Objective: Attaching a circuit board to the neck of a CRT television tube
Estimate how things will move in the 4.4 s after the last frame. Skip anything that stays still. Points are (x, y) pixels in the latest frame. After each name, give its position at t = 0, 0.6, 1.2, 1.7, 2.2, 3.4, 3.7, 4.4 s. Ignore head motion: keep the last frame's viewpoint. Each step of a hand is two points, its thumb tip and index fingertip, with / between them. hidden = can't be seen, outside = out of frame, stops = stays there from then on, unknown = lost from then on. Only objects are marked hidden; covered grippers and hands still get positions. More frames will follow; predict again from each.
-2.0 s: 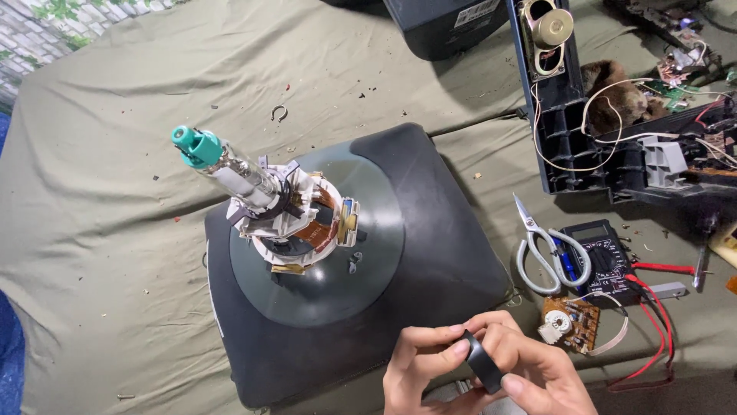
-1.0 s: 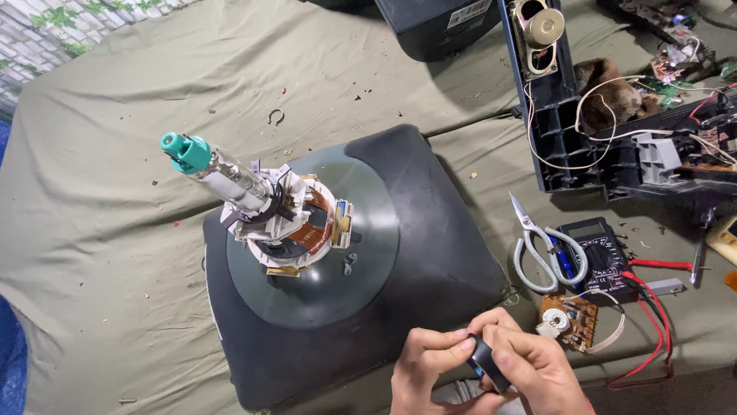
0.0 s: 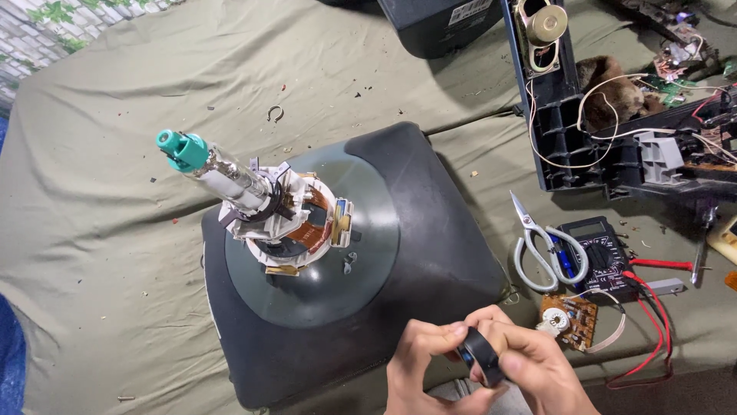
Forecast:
black electrical tape roll: (480, 356) (480, 352) (504, 371) (523, 386) (517, 381) (506, 350) (507, 338) (524, 341)
small green and brown circuit board with white socket: (567, 320) (567, 320) (567, 320) (567, 320) (567, 320) (572, 318) (572, 320) (594, 365)
left hand: (502, 382)/(464, 336) (500, 389)/(470, 344) (515, 407)/(496, 390) (514, 404)/(513, 397) (522, 406)/(508, 389) (514, 377)/(501, 363) (506, 343)/(498, 353) (504, 343)/(509, 338)
right hand: (504, 359)/(482, 378) (485, 363)/(496, 384) (523, 364)/(514, 389) (531, 317)/(521, 381) (524, 318)/(525, 375) (558, 348)/(557, 308) (561, 339)/(555, 318) (620, 335)/(565, 327)

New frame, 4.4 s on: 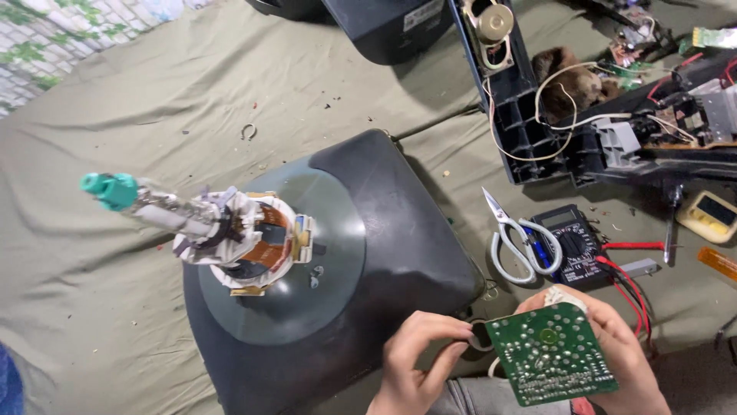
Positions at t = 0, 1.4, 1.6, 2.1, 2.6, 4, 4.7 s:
small green and brown circuit board with white socket: (549, 353) (315, 327) (311, 332) (312, 339) (236, 358) outside outside
left hand: (462, 339)/(466, 334) (309, 373)/(306, 319) (293, 383)/(303, 320) (286, 393)/(316, 320) (224, 402)/(189, 362) outside outside
right hand: (572, 320)/(527, 318) (353, 353)/(360, 244) (351, 365)/(354, 266) (348, 384)/(350, 271) (332, 404)/(316, 256) (93, 173)/(46, 130) (17, 234)/(2, 182)

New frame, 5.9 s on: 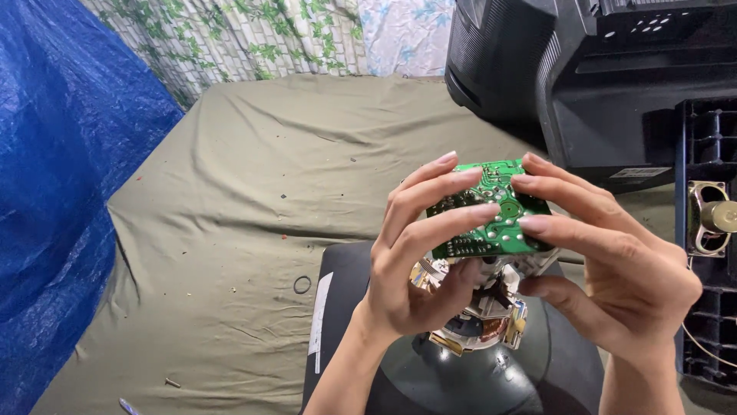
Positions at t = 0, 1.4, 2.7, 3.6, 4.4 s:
left hand: (471, 255)/(483, 213) (504, 346)/(421, 148) (489, 262)/(449, 167) (497, 284)/(449, 165) (362, 259)/(386, 234)
right hand: (531, 286)/(537, 222) (553, 260)/(523, 164) (551, 254)/(513, 170) (532, 259)/(516, 174) (556, 387)/(602, 288)

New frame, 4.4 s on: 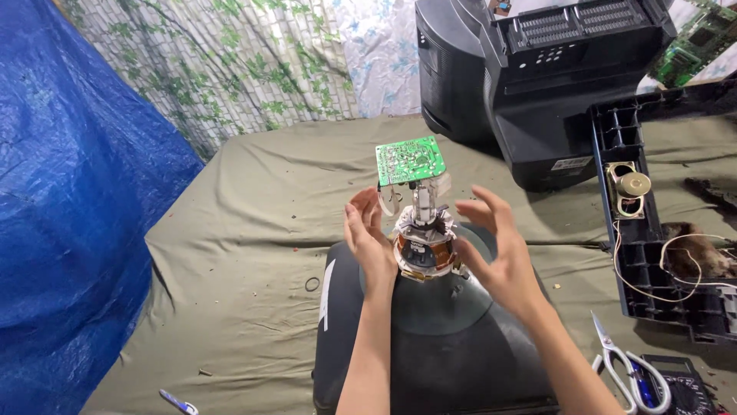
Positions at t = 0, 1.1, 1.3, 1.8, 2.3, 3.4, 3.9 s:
left hand: (347, 206)/(362, 192) (363, 293)/(372, 281) (364, 295)/(373, 286) (365, 297)/(376, 291) (375, 284)/(376, 269) (422, 228)/(414, 203) (408, 219)/(409, 208)
right hand: (453, 242)/(474, 188) (511, 309)/(500, 290) (510, 310)/(499, 291) (509, 315)/(496, 298) (510, 318)/(494, 302) (453, 221)/(447, 201) (447, 236)/(437, 215)

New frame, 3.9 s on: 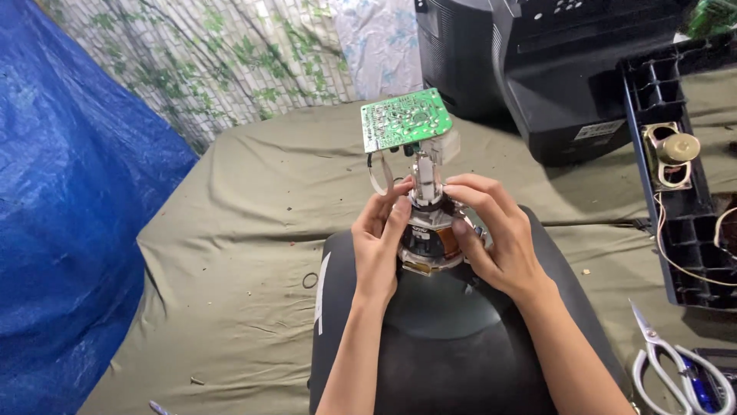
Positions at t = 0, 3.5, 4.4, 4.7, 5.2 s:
left hand: (407, 199)/(409, 186) (380, 252)/(386, 244) (401, 205)/(405, 187) (432, 277)/(387, 220) (414, 276)/(388, 241)
right hand: (459, 217)/(445, 190) (460, 182)/(450, 179) (463, 204)/(463, 208) (467, 268)/(482, 223) (481, 257)/(482, 230)

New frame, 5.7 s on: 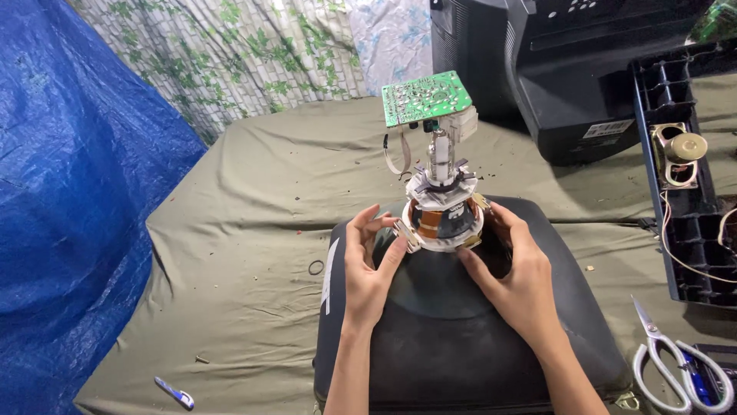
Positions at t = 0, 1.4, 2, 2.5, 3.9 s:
left hand: (405, 240)/(376, 208) (425, 255)/(403, 236) (438, 260)/(400, 232) (427, 256)/(399, 233) (446, 263)/(400, 208)
right hand: (458, 251)/(492, 204) (480, 250)/(491, 228) (486, 230)/(482, 188) (485, 204)/(473, 178) (477, 228)/(478, 202)

